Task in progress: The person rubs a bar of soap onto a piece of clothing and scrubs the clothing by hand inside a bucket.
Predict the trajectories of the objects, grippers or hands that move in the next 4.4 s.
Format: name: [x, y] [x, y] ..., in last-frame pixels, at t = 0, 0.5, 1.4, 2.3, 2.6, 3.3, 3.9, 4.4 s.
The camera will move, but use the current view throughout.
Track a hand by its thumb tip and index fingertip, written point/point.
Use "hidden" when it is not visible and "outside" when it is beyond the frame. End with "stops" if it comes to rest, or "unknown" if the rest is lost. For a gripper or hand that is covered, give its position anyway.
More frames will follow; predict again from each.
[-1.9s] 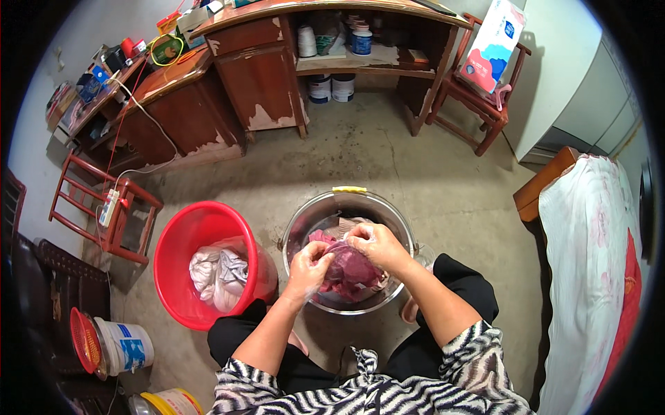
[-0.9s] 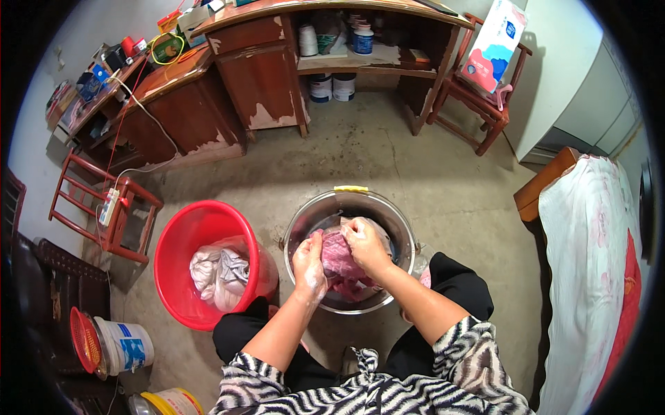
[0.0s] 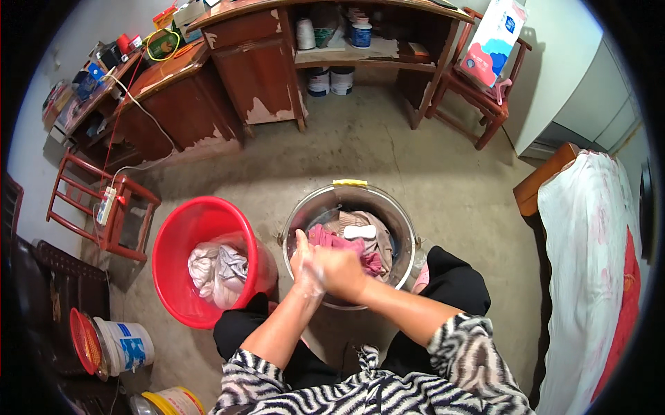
dark pink garment: [341, 247] [336, 254] [338, 250] [342, 274] [340, 274] [346, 269] [332, 256] [331, 264]
left hand: [298, 232]/[313, 251] [303, 236]/[318, 247] [297, 240]/[315, 253] [317, 238]/[333, 238] [318, 242]/[332, 240] [340, 245]/[343, 245] [301, 224]/[306, 220] [297, 226]/[313, 235]
right hand: [307, 265]/[318, 264] [316, 249]/[323, 249] [300, 264]/[309, 264] [316, 240]/[323, 242] [317, 245]/[320, 240] [339, 208]/[340, 232] [350, 253]/[347, 236] [331, 251]/[329, 246]

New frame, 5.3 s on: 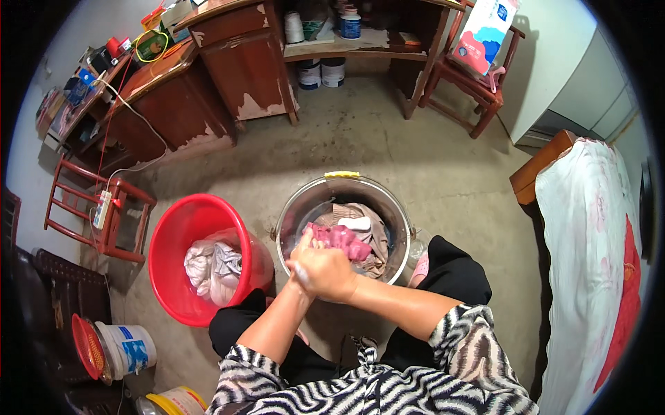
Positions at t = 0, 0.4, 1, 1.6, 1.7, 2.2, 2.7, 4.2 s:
dark pink garment: [338, 243] [336, 241] [340, 263] [331, 255] [333, 252] [344, 256] [341, 259] [330, 246]
left hand: [307, 234]/[321, 236] [313, 235]/[327, 233] [323, 230]/[333, 229] [290, 218]/[309, 226] [294, 220]/[310, 229] [315, 232]/[331, 234] [334, 234]/[340, 234] [295, 222]/[298, 216]
right hand: [295, 258]/[306, 256] [300, 254]/[311, 253] [313, 236]/[324, 239] [336, 238]/[334, 239] [340, 234]/[334, 234] [313, 240]/[323, 240] [336, 212]/[342, 225] [356, 232]/[351, 223]

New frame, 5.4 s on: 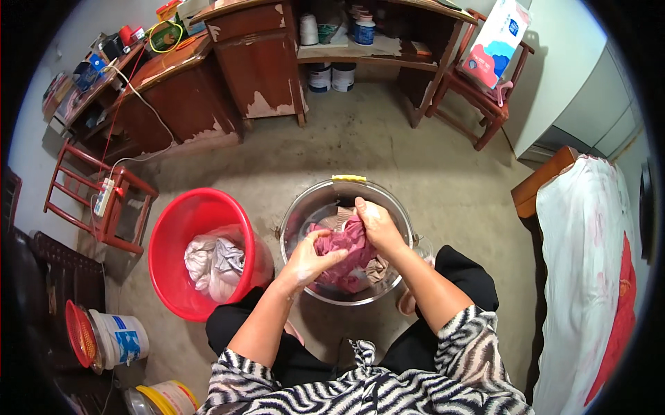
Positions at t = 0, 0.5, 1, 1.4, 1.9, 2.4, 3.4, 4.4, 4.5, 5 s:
dark pink garment: [345, 251] [336, 253] [325, 247] [324, 237] [328, 242] [327, 246] [332, 266] [330, 255] [328, 257] [323, 249]
left hand: [338, 244]/[333, 239] [316, 249]/[312, 237] [283, 230]/[274, 220] [264, 225]/[259, 216] [263, 228]/[258, 219] [279, 222]/[281, 216] [287, 215]/[326, 217] [329, 247]/[336, 247] [325, 247]/[331, 246] [290, 225]/[319, 222]
right hand: [357, 200]/[356, 220] [351, 224]/[350, 225] [375, 241]/[366, 232] [397, 203]/[387, 198] [395, 208]/[378, 191] [357, 224]/[353, 224] [314, 233]/[322, 216] [332, 234]/[337, 240] [327, 238]/[333, 245] [340, 238]/[343, 233]

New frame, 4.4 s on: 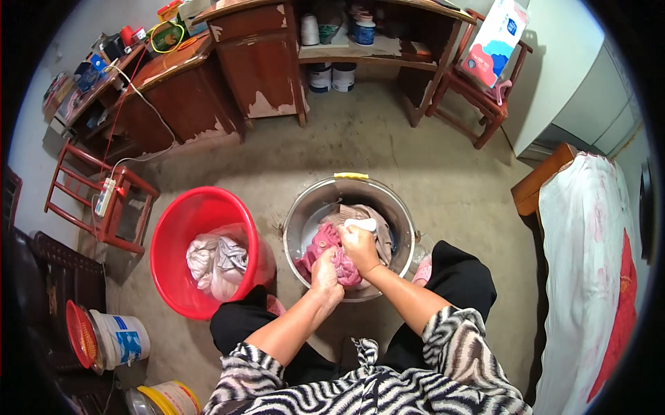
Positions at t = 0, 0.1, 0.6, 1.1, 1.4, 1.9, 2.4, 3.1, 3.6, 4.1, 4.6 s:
left hand: [331, 244]/[338, 245] [327, 244]/[333, 244] [292, 223]/[322, 219] [307, 232]/[328, 231] [311, 243]/[323, 240] [314, 242]/[327, 240] [316, 244]/[327, 242] [322, 244]/[329, 239] [312, 234]/[332, 229] [313, 238]/[327, 233] [324, 244]/[332, 241]
right hand: [335, 232]/[339, 238] [330, 235]/[335, 242] [342, 235]/[345, 231] [358, 242]/[355, 220] [306, 278]/[310, 271] [331, 249]/[338, 248] [353, 245]/[353, 230] [332, 239]/[338, 244] [350, 230]/[355, 234] [348, 230]/[349, 227] [326, 240]/[332, 247]

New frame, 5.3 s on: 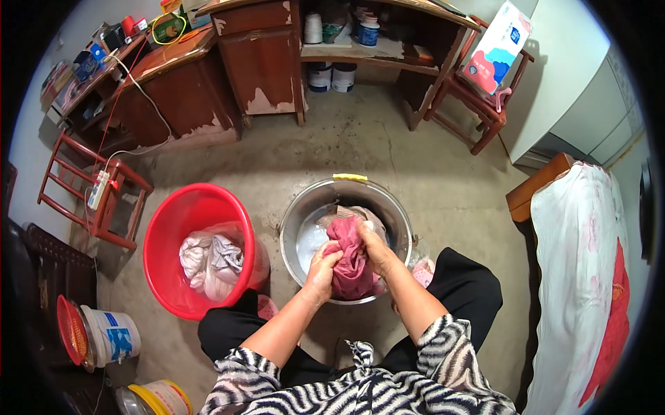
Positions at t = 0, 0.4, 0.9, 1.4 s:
left hand: [340, 251]/[341, 242] [323, 235]/[326, 226] [314, 237]/[326, 248] [314, 242]/[323, 240]
right hand: [360, 219]/[344, 225] [342, 246]/[336, 223] [319, 271]/[320, 265] [337, 222]/[342, 234]

